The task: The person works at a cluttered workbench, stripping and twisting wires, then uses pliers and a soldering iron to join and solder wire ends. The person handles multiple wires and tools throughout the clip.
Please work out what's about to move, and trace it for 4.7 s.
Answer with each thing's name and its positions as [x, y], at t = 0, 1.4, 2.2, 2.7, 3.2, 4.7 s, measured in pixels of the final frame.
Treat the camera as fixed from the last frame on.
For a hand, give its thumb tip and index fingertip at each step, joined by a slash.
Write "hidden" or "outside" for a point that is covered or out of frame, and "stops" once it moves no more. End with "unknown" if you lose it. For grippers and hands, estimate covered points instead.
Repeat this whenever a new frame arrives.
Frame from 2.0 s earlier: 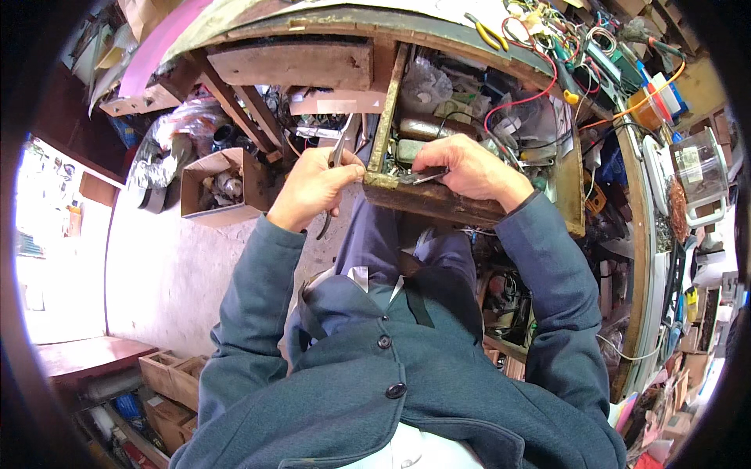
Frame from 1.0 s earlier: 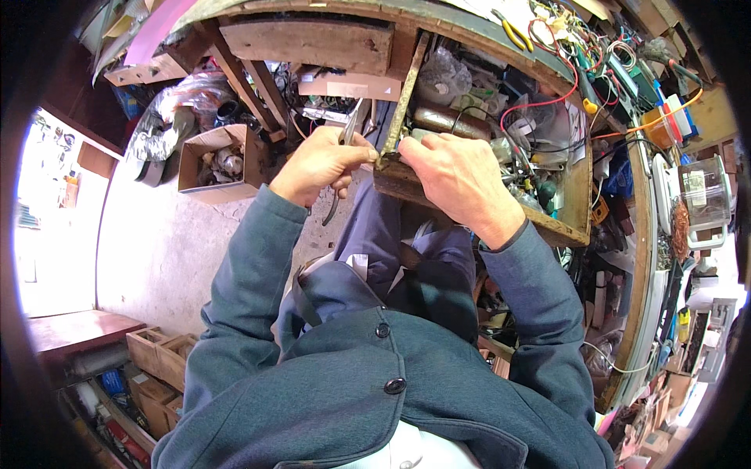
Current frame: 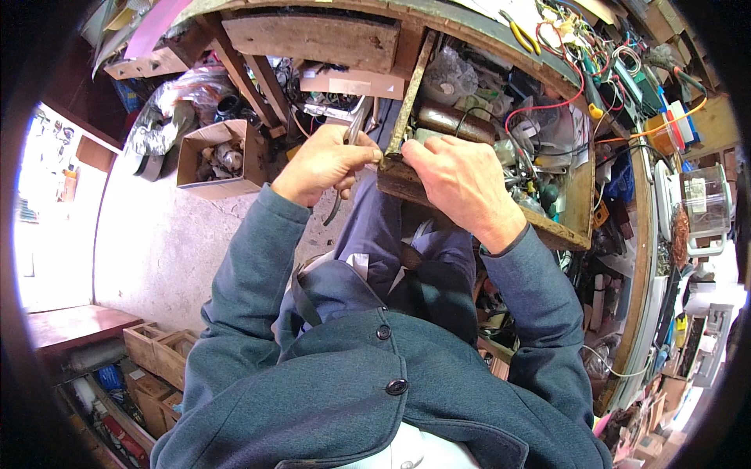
left hand: [381, 153]/[372, 159] [380, 154]/[376, 164] [369, 154]/[366, 161] [377, 155]/[370, 164] [379, 156]/[373, 163] [365, 154]/[364, 159]

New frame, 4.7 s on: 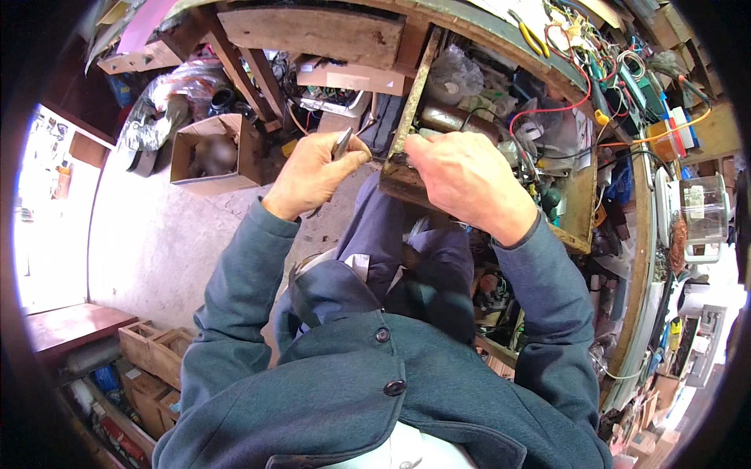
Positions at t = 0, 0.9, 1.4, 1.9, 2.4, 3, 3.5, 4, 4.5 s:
metal pliers: [339, 148] [307, 146] [282, 141] [268, 137] [256, 136] [226, 148] [302, 135] [341, 157] [313, 173]
silver utility knife: hidden hidden hidden hidden hidden [407, 152] [467, 128] [475, 143] [489, 173]
thin copper wire: [379, 161] [364, 155] [349, 151] [342, 148] [337, 146] [292, 129] [373, 125] [376, 148] [354, 152]
left hand: [367, 154]/[366, 159] [338, 147]/[337, 153] [311, 142]/[309, 145] [293, 137]/[293, 141] [282, 132]/[283, 138] [255, 134]/[259, 136] [340, 126]/[345, 129] [356, 152]/[362, 138] [342, 156]/[338, 151]

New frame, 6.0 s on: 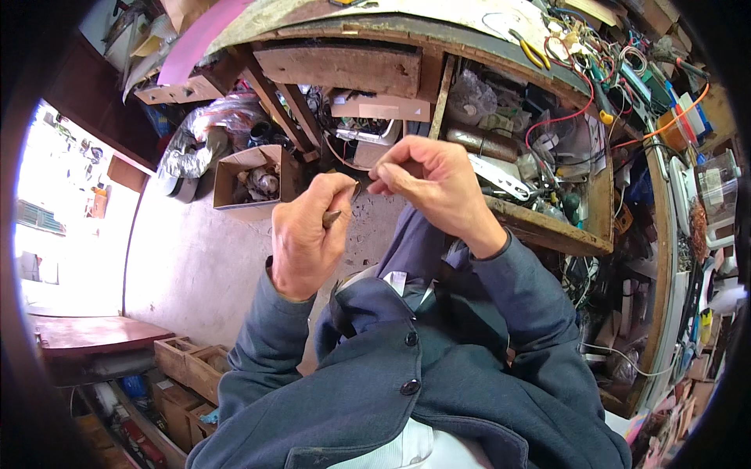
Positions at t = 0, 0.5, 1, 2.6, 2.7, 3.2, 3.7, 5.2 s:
metal pliers: [331, 218] [354, 226] [342, 218] [321, 223] [326, 224] [325, 213] [335, 220] [273, 229]
thin copper wire: [364, 183] [373, 196] [358, 186] [361, 191] [361, 195] [363, 190] [366, 199] [344, 166]
left hand: [348, 197]/[354, 186] [357, 208]/[366, 195] [349, 199]/[354, 187] [344, 203]/[343, 197] [347, 204]/[346, 199] [353, 201]/[357, 212] [358, 200]/[352, 218] [276, 182]/[272, 205]
right hand: [386, 167]/[385, 172] [376, 196]/[379, 193] [372, 193]/[376, 180] [377, 178]/[371, 179] [370, 186]/[368, 189] [378, 193]/[384, 188] [378, 209]/[380, 199] [497, 110]/[488, 116]

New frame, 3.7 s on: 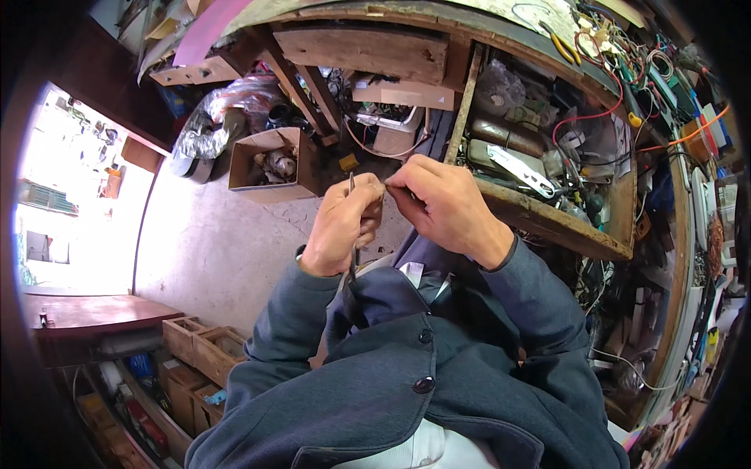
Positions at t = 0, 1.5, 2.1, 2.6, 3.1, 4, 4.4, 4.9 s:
metal pliers: [352, 205] [286, 213] [297, 200] [258, 213] [234, 253] [280, 236] [277, 235] [289, 228]
thin copper wire: [385, 184] [364, 149] [370, 169] [264, 176] [239, 190] [331, 203] [319, 198] [334, 209]
left hand: [376, 185]/[369, 204] [291, 163]/[286, 187] [290, 140]/[285, 161] [235, 159]/[234, 183] [222, 198]/[220, 223] [298, 196]/[286, 221] [290, 191]/[282, 217] [317, 195]/[309, 217]
right hand: [398, 194]/[400, 184] [527, 97]/[517, 103] [488, 119]/[479, 131] [561, 126]/[551, 128] [346, 176]/[355, 174] [362, 167]/[364, 162] [361, 193]/[346, 165] [353, 205]/[320, 185]

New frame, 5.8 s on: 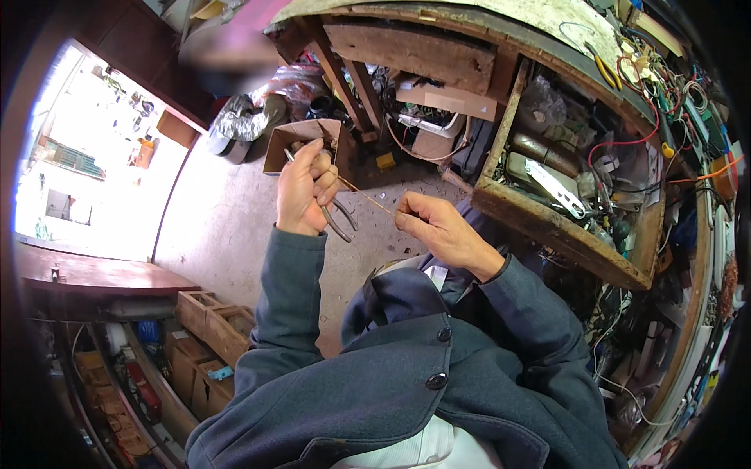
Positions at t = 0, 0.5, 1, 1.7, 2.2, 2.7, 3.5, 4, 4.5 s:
metal pliers: [317, 197] [324, 195] [345, 200] [380, 210] [378, 207] [398, 216] [386, 213] [383, 231] [384, 226]
thin copper wire: [366, 196] [373, 197] [388, 212] [419, 208] [417, 204] [425, 203] [421, 203] [416, 209] [415, 205]
left hand: [319, 141]/[311, 157] [326, 134]/[319, 150] [377, 164]/[354, 181] [413, 210]/[415, 205] [415, 202]/[416, 200] [419, 206]/[417, 204] [412, 203]/[417, 214] [409, 208]/[397, 232] [414, 209]/[402, 236]
right hand: [397, 220]/[405, 223] [406, 222]/[409, 231] [424, 205]/[419, 202] [426, 211]/[428, 211] [425, 208]/[422, 201] [427, 211]/[437, 202] [428, 207]/[427, 201] [421, 220]/[423, 209] [419, 220]/[427, 206]

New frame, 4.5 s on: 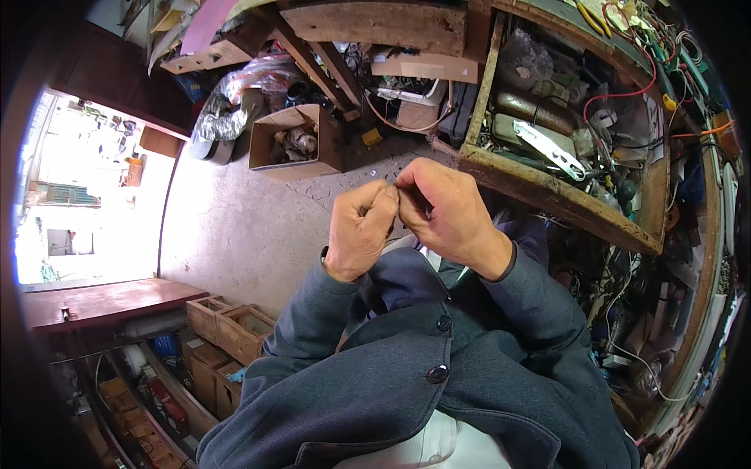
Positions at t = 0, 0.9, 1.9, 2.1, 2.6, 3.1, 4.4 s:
metal pliers: [363, 213] [356, 235] [360, 238] [356, 237] [348, 224] [348, 225] [366, 240]
thin copper wire: [393, 186] [379, 197] [382, 200] [379, 195] [386, 196] [386, 202] [382, 194]
left hand: [393, 191]/[384, 221] [364, 194]/[359, 225] [359, 192]/[348, 226] [360, 192]/[352, 226] [375, 198]/[371, 232] [378, 204]/[372, 232] [361, 180]/[372, 209]
right hand: [399, 201]/[405, 186] [391, 199]/[390, 189] [413, 163]/[418, 166] [390, 200]/[384, 195] [393, 198]/[398, 185] [396, 203]/[394, 198] [399, 200]/[407, 190]

